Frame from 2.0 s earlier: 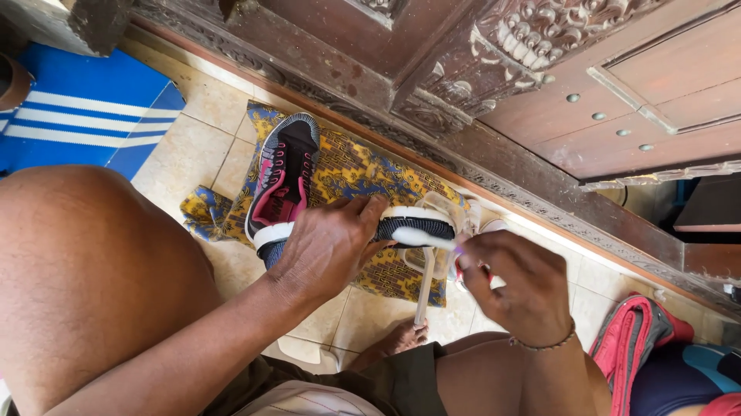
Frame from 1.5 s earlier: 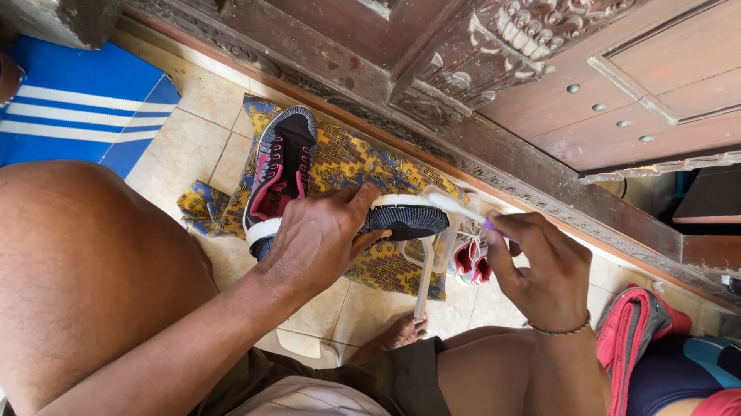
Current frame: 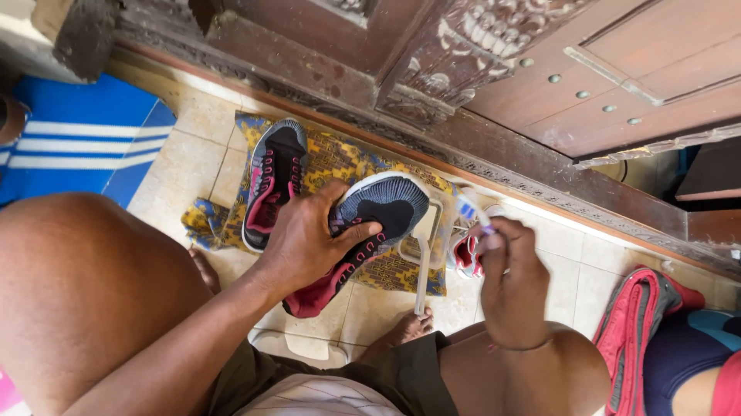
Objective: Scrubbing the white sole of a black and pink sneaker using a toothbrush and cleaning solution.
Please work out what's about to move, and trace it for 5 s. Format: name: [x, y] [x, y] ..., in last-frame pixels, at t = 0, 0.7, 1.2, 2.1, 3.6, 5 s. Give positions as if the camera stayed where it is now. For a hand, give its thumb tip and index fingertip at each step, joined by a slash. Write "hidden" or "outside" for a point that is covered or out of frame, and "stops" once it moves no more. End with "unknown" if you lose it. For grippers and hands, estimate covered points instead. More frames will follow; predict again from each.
black and pink sneaker: [361, 237] [367, 245] [375, 245] [368, 242] [355, 225] [327, 207]
white and purple toothbrush: [484, 222] [449, 226] [450, 224] [440, 232] [377, 285] [376, 303]
left hand: [377, 226]/[353, 207] [384, 233]/[364, 215] [389, 230]/[370, 213] [380, 225]/[366, 207] [365, 196]/[360, 189] [323, 171]/[324, 166]
right hand: [495, 236]/[489, 228] [456, 232]/[454, 224] [458, 230]/[459, 225] [450, 236]/[451, 230] [386, 280]/[387, 279] [378, 307]/[383, 300]

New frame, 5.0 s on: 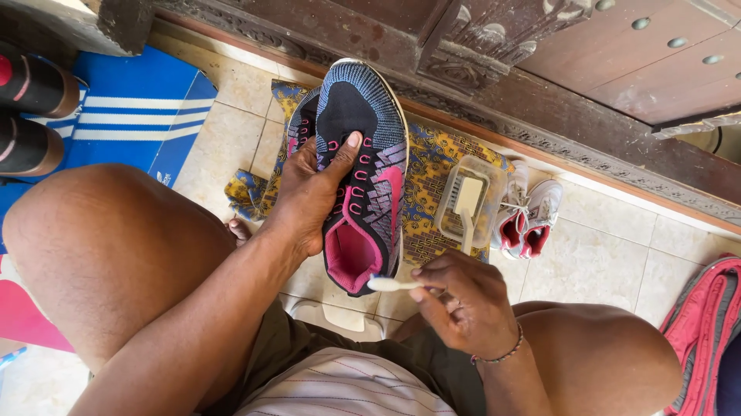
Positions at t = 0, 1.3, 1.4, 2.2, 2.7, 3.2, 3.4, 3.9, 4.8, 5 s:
black and pink sneaker: [362, 179] [364, 179] [364, 176] [389, 219] [391, 232] [399, 266] [402, 266] [399, 195] [403, 180] [390, 190]
white and purple toothbrush: [413, 284] [399, 295] [407, 285] [463, 237] [470, 254] [502, 241] [524, 219] [589, 248] [519, 228] [497, 216]
left hand: [359, 139]/[360, 134] [361, 138]/[358, 128] [361, 138]/[359, 129] [406, 172]/[404, 165] [399, 187]/[415, 180] [428, 240]/[443, 211] [434, 237]/[434, 213] [405, 166]/[390, 165] [417, 223]/[373, 170] [406, 254]/[357, 188]
right hand: [415, 288]/[421, 281] [405, 291]/[417, 291] [412, 283]/[419, 284] [462, 244]/[461, 238] [463, 259]/[466, 251] [501, 247]/[503, 238] [524, 229]/[523, 225] [585, 255]/[587, 253] [524, 237]/[523, 227] [516, 235]/[508, 217]

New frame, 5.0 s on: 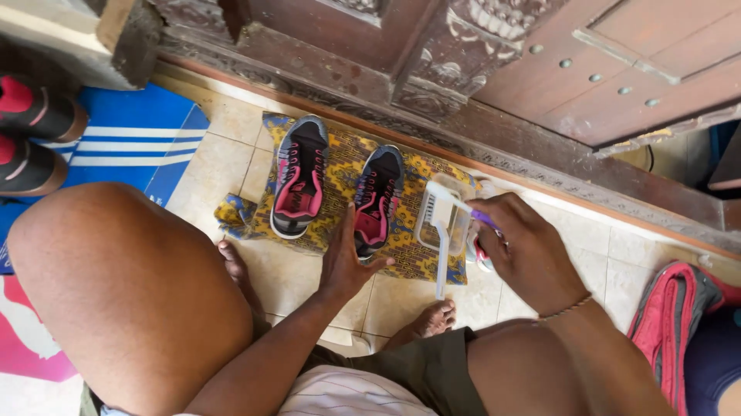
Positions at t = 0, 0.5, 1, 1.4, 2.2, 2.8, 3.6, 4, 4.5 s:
white and purple toothbrush: [468, 209] [443, 211] [387, 223] [392, 200] [394, 196] [376, 205] [390, 205] [389, 203] [401, 185]
left hand: [394, 258]/[349, 202] [387, 264]/[355, 225] [386, 258]/[356, 219] [383, 253]/[376, 227] [381, 253]/[373, 231] [382, 253]/[381, 229] stops
right hand: [484, 224]/[476, 209] [459, 218]/[451, 212] [411, 234]/[404, 231] [412, 216]/[409, 218] [411, 200]/[405, 201] [393, 210]/[396, 213] [406, 200]/[401, 204] [409, 200]/[398, 202] [419, 189]/[410, 187]

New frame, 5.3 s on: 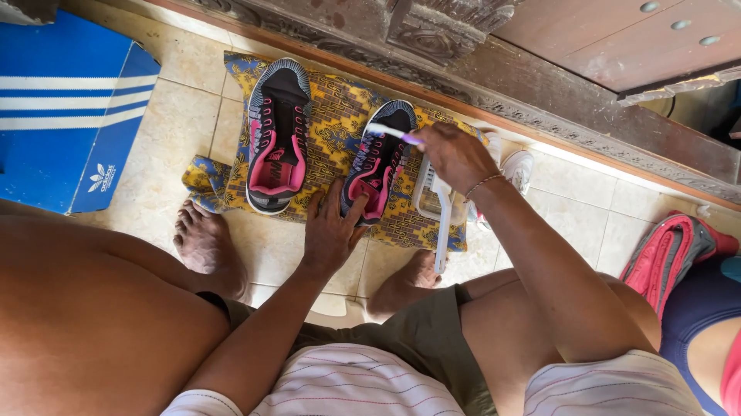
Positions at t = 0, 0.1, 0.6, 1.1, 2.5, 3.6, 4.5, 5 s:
white and purple toothbrush: [404, 136] [416, 127] [406, 152] [409, 149] [424, 143] [422, 143] [419, 145] [419, 138]
left hand: [371, 224]/[366, 196] [370, 223]/[366, 196] [370, 222]/[365, 194] [371, 223]/[365, 195] [375, 227]/[366, 190] [376, 187]/[371, 171] [377, 188]/[377, 174] [380, 189]/[379, 175]
right hand: [422, 147]/[418, 144] [429, 146]/[426, 139] [427, 159]/[419, 152] [428, 158]/[421, 151] [449, 147]/[439, 143] [445, 152]/[440, 145] [444, 158]/[429, 144] [449, 161]/[429, 137]

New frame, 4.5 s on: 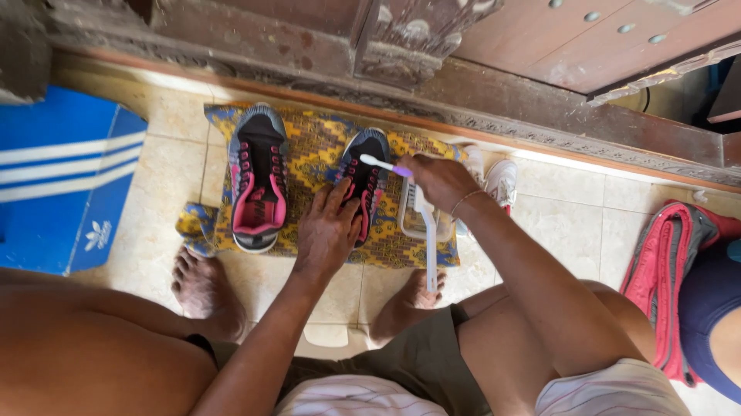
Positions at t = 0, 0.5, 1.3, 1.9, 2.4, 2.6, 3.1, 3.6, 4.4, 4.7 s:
white and purple toothbrush: [395, 169] [394, 163] [394, 149] [400, 159] [387, 180] [401, 167] [394, 200] [397, 204] [403, 188] [407, 171]
left hand: [359, 215]/[357, 202] [362, 215]/[360, 202] [359, 216]/[355, 202] [359, 216]/[354, 202] [358, 215]/[354, 201] [358, 216]/[354, 202] [357, 215]/[352, 201] [357, 215]/[352, 202] [356, 217]/[350, 201] [373, 224]/[357, 201]
right hand: [420, 179]/[405, 167] [426, 181]/[404, 161] [418, 176]/[405, 156] [426, 186]/[410, 170] [420, 195]/[403, 175] [428, 190]/[414, 173] [417, 204]/[407, 198] [419, 207]/[405, 200] [421, 194]/[413, 189] [423, 185]/[421, 175]

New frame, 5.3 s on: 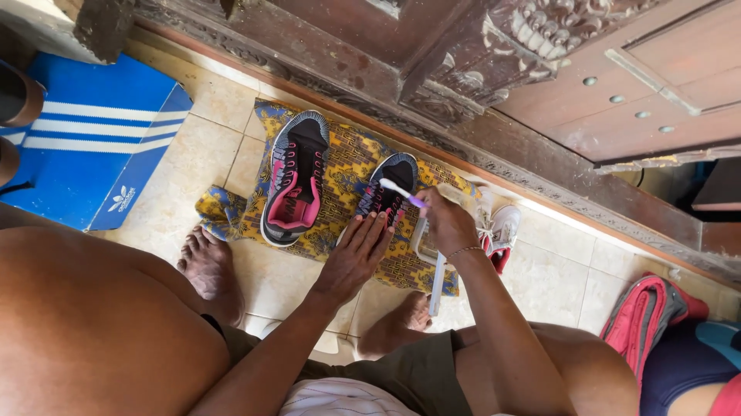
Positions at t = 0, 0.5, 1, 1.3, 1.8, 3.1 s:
white and purple toothbrush: [411, 198] [398, 207] [394, 202] [382, 213] [397, 184] [428, 175]
right hand: [424, 216]/[414, 201] [416, 214]/[406, 208] [415, 208]/[406, 204] [406, 212]/[396, 211] [415, 199]/[406, 194] [439, 191]/[435, 183]

